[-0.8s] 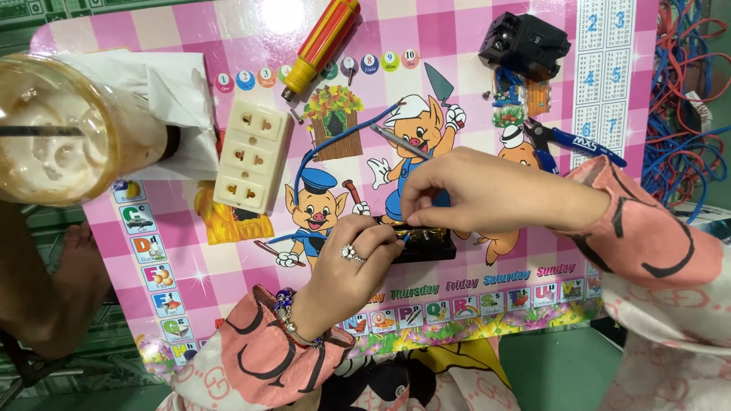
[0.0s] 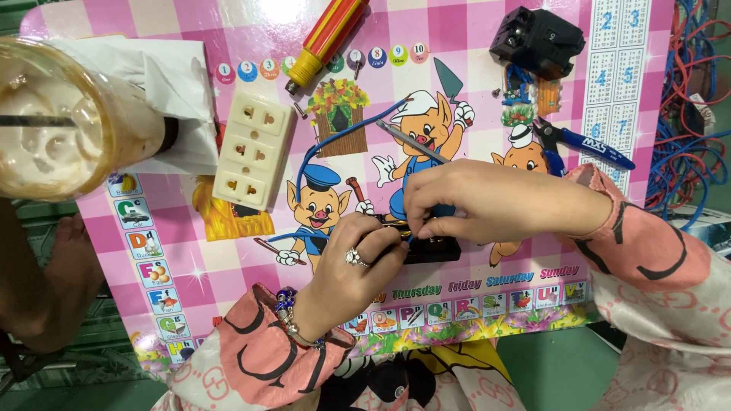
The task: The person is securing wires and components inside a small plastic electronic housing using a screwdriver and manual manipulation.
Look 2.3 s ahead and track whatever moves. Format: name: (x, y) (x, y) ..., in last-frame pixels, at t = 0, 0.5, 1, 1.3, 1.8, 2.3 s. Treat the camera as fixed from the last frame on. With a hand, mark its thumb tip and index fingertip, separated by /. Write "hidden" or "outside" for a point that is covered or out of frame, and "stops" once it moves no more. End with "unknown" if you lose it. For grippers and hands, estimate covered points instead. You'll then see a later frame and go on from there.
short blue wire: (409, 237) (407, 238) (407, 238) (409, 242) (409, 241) (403, 222)
right hand: (421, 234)/(426, 238) (414, 238)/(424, 236) (417, 236)/(422, 236) (417, 228)/(422, 239) (420, 238)/(413, 243) (418, 214)/(411, 220)

